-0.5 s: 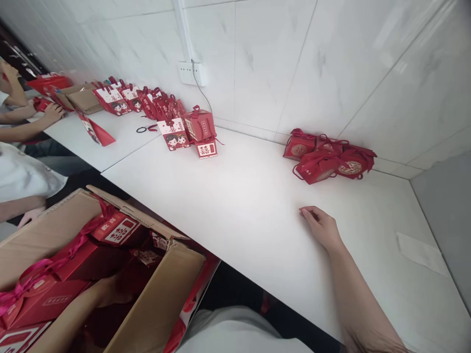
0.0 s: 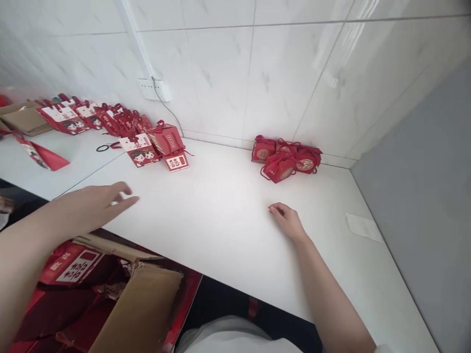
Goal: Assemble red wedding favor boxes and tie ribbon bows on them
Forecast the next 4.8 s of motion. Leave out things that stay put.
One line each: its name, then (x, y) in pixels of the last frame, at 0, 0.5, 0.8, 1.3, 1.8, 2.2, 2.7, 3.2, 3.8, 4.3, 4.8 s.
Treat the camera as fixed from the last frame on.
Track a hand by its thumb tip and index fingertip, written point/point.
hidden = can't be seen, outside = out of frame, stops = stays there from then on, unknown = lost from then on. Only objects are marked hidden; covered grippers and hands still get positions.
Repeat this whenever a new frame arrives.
red favor box with gold emblem and ribbon: (280, 167) (280, 167) (282, 159) (276, 189) (268, 230) (272, 233) (277, 237) stops
right hand: (273, 208)/(270, 210) (272, 204)/(268, 206) (272, 199)/(268, 202) (327, 197)/(314, 198) (302, 229)/(299, 239) (310, 255)/(317, 275) (381, 298)/(379, 321) (294, 247)/(297, 252) (304, 237)/(300, 236) (299, 234)/(299, 242) (294, 230)/(298, 241)

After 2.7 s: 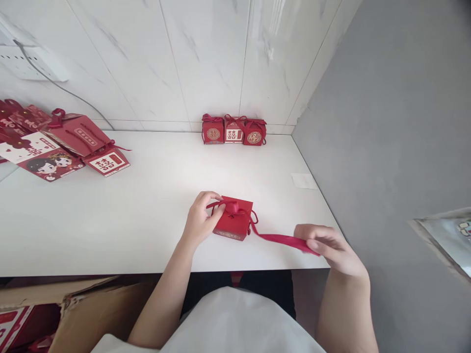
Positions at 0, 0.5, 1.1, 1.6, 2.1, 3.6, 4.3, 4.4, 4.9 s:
red favor box with gold emblem and ribbon: (233, 219) (232, 218) (234, 218) (233, 218) (234, 217) (234, 216) (237, 216) (235, 209) (239, 224)
left hand: (221, 205)/(223, 203) (227, 210)/(228, 199) (225, 210)/(220, 215) (229, 212)/(225, 216) (230, 210)/(220, 217) (225, 207)/(209, 215) (212, 223)/(202, 223) (212, 219)/(203, 220) (228, 228)/(220, 229)
right hand: (310, 240)/(313, 257) (246, 223)/(251, 226) (253, 211)/(249, 212) (249, 209)/(251, 217) (244, 207)/(250, 216) (249, 206)/(257, 215) (254, 203)/(261, 211) (255, 200)/(262, 209) (251, 200)/(260, 208)

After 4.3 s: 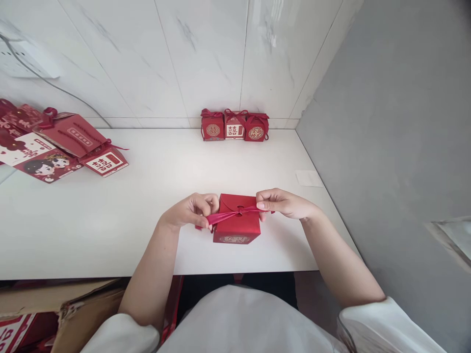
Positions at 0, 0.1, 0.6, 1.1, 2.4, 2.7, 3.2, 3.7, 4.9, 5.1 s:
red favor box with gold emblem and ribbon: (238, 219) (236, 212) (240, 227) (237, 225) (229, 200) (230, 198) (230, 196) (231, 193) stops
left hand: (211, 227)/(202, 226) (211, 223)/(203, 223) (228, 234)/(220, 234) (228, 219)/(223, 221) (229, 189)/(227, 194) (232, 186)/(229, 191) (230, 185)/(232, 184) (228, 185)/(229, 183) stops
right hand: (257, 205)/(264, 213) (257, 202)/(264, 211) (253, 202)/(263, 210) (263, 226)/(257, 231) (244, 184)/(241, 193) (244, 183)/(241, 192) (242, 184)/(235, 187) (240, 180)/(235, 185) (241, 184)/(234, 183) (242, 179)/(236, 188)

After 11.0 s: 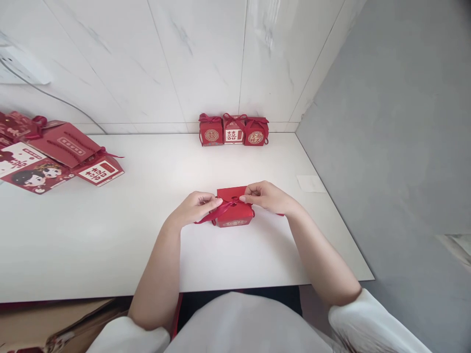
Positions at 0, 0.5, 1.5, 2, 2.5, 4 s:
red favor box with gold emblem and ribbon: (234, 207) (233, 207) (230, 209) (225, 210) (230, 208) (232, 205)
left hand: (223, 203)/(213, 215) (221, 201)/(209, 211) (225, 202)/(223, 204) (228, 194)/(225, 200) (228, 193)/(232, 195) (215, 201)/(206, 210)
right hand: (240, 198)/(248, 205) (243, 195)/(252, 202) (243, 196)/(249, 202) (248, 206)/(250, 209) (240, 190)/(237, 193) (247, 192)/(252, 200)

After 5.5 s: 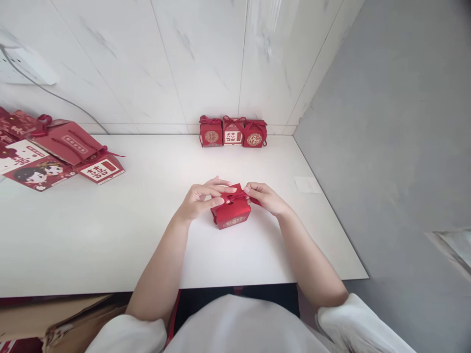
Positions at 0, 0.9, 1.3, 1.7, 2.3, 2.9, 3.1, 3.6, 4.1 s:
left hand: (225, 199)/(226, 202) (232, 195)/(231, 201) (230, 196)/(235, 195) (230, 196)/(233, 194) (233, 198)/(232, 198) (232, 204)/(236, 206) (231, 200)/(236, 206) (232, 197)/(235, 202) (234, 208)/(235, 203)
right hand: (245, 188)/(249, 199) (242, 193)/(238, 196) (239, 195)/(233, 197) (238, 199)/(234, 201) (237, 201)/(239, 191) (235, 202)/(237, 202) (235, 201)/(241, 201) (239, 205)/(237, 211) (240, 205)/(236, 211)

